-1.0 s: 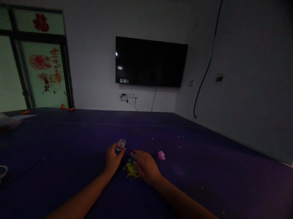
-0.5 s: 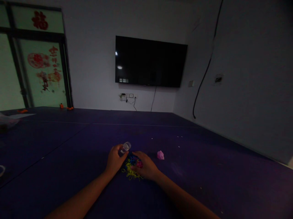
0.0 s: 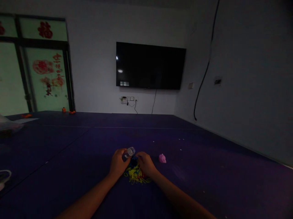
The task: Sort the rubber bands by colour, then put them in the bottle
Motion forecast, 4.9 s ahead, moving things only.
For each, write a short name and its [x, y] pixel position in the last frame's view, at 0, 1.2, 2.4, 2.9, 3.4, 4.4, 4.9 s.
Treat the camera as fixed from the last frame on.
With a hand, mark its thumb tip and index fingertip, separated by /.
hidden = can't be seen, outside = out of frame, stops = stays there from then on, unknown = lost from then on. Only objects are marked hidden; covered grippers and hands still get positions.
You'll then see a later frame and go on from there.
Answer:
handful of mostly pink and purple rubber bands: [138, 159] hidden [138, 153] [139, 150] [139, 150] [137, 149] [136, 149]

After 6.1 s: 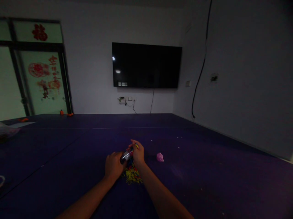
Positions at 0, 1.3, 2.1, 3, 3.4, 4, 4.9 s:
right hand: [133, 141]/[131, 141] [135, 141]/[131, 150] [134, 142]/[131, 150] [133, 143]/[130, 146] [132, 145]/[130, 142] [132, 143]/[127, 146] [136, 144]/[127, 149]

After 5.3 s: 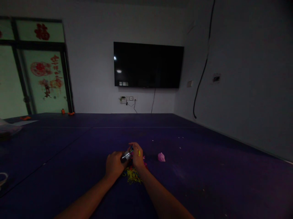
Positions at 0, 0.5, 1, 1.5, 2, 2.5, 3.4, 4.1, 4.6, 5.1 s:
right hand: [133, 145]/[129, 145] [134, 146]/[130, 143] [133, 147]/[128, 144] [130, 145]/[127, 143] [129, 146]/[129, 140] [129, 150]/[127, 142] [128, 148]/[128, 143] [133, 142]/[133, 141] [139, 136]/[133, 141] [138, 137]/[135, 139]

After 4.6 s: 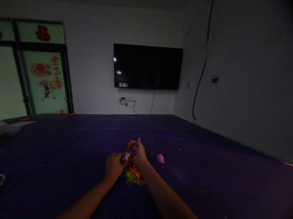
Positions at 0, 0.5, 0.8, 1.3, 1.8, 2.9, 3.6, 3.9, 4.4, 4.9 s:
small clear plastic bottle: [127, 156] [127, 157] [127, 156] [127, 156] [128, 156] [129, 159] [129, 157] [130, 159] [123, 153] [116, 147]
handful of mostly pink and purple rubber bands: [133, 150] [133, 152] [133, 152] [133, 152] [133, 152] [133, 157] [132, 155] [132, 158] [123, 152] [115, 152]
left hand: [127, 161]/[125, 157] [127, 161]/[125, 156] [127, 161]/[125, 157] [127, 161]/[126, 157] [128, 161]/[126, 156] [131, 162]/[128, 157] [129, 161]/[128, 156] [130, 163]/[129, 156] [128, 154]/[124, 151] [121, 149]/[119, 151]
right hand: [139, 137]/[132, 142] [137, 138]/[134, 140] [137, 138]/[134, 140] [137, 137]/[134, 140] [135, 139]/[134, 141] [141, 136]/[135, 139] [143, 134]/[135, 136] [145, 134]/[137, 135] [144, 133]/[136, 135] [134, 159]/[136, 151]

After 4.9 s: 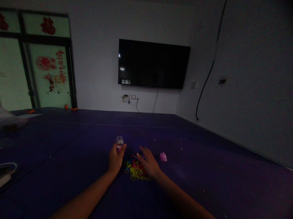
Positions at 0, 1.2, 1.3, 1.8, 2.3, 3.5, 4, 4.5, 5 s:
small clear plastic bottle: [119, 144] [124, 146] [124, 146] [127, 148] [129, 151] [131, 154] stops
handful of mostly pink and purple rubber bands: [119, 148] [122, 150] [122, 150] [124, 152] hidden hidden hidden hidden hidden
handful of mixed-colour rubber bands: [136, 162] hidden hidden [136, 158] [141, 149] [141, 147] [141, 149] stops
left hand: [125, 145]/[123, 147] [129, 148]/[126, 149] [129, 149]/[126, 149] [130, 151]/[126, 149] [130, 155]/[127, 150] [131, 157]/[130, 151] [130, 158]/[130, 154] stops
right hand: [137, 155]/[138, 148] [131, 161]/[127, 163] [131, 160]/[127, 163] [134, 151]/[135, 159] [148, 134]/[144, 141] [147, 137]/[143, 142] [147, 137]/[143, 146] [144, 139]/[142, 147] [142, 139]/[141, 147]

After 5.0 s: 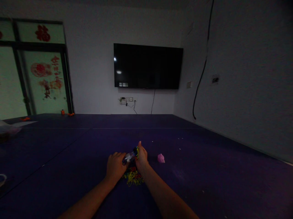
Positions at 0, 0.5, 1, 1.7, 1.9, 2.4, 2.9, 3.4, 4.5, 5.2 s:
handful of mixed-colour rubber bands: [136, 153] [135, 152] [134, 153] [133, 152] [132, 152] [132, 152] [131, 152] [130, 153] [133, 155] [134, 153]
right hand: [140, 141]/[139, 149] [136, 142]/[135, 146] [134, 145]/[134, 144] [131, 146]/[131, 143] [131, 144]/[129, 145] [132, 143]/[127, 150] [131, 144]/[128, 151] [130, 145]/[127, 151] [130, 154]/[130, 141] [133, 146]/[132, 147]

